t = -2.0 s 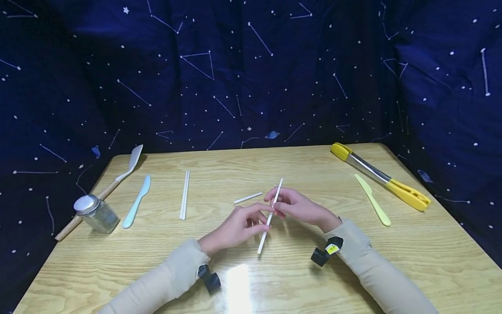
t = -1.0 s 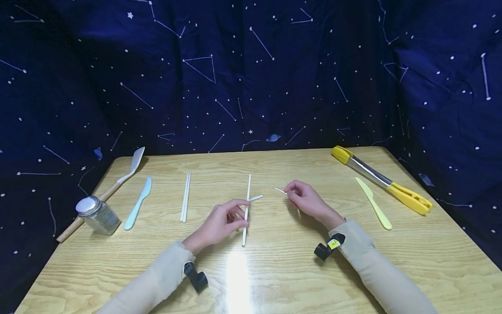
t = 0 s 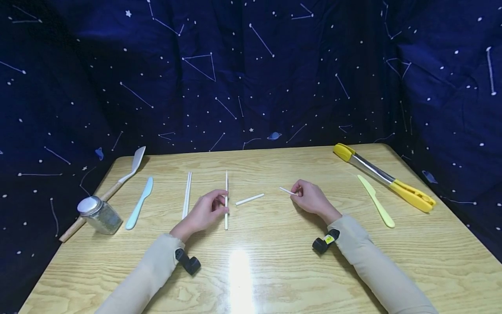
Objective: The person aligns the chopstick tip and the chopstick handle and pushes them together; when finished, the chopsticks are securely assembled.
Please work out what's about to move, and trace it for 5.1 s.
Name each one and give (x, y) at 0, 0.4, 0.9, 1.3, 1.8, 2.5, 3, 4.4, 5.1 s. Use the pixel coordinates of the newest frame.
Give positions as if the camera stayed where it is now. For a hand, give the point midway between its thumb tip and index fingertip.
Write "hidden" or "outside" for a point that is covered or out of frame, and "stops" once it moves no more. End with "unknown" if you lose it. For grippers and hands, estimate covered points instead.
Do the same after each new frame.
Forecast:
white full-length chopstick: (227, 201) (225, 202) (214, 200) (208, 199) stops
white chopstick tip: (294, 194) (294, 194) (294, 194) (294, 193) (295, 193) (289, 185) (290, 187) (282, 184) (277, 186)
left hand: (234, 202) (232, 203) (222, 200) (215, 199) (216, 191) (239, 196) (250, 203) (243, 205) (242, 208)
right hand: (298, 194) (298, 194) (298, 193) (298, 194) (299, 192) (293, 186) (293, 187) (285, 182) (280, 186)

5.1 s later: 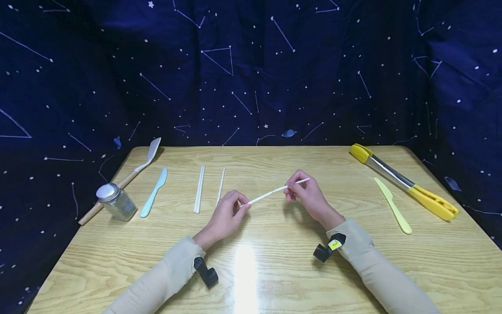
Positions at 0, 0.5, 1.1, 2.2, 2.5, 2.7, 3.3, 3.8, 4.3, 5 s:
white chopstick handle: (256, 200) (261, 201) (262, 201) (270, 213) (275, 224) (277, 230) (278, 232) (273, 228) (258, 220) (255, 222)
white chopstick tip: (292, 185) (293, 185) (294, 186) (292, 182) (289, 188) (287, 190) (283, 192) (278, 190) (259, 187) (259, 194)
left hand: (255, 204) (257, 208) (257, 207) (280, 211) (285, 209) (287, 212) (290, 215) (283, 212) (267, 206) (265, 210)
right hand: (294, 185) (295, 186) (296, 187) (294, 182) (291, 189) (289, 192) (285, 193) (291, 189) (300, 184) (309, 179)

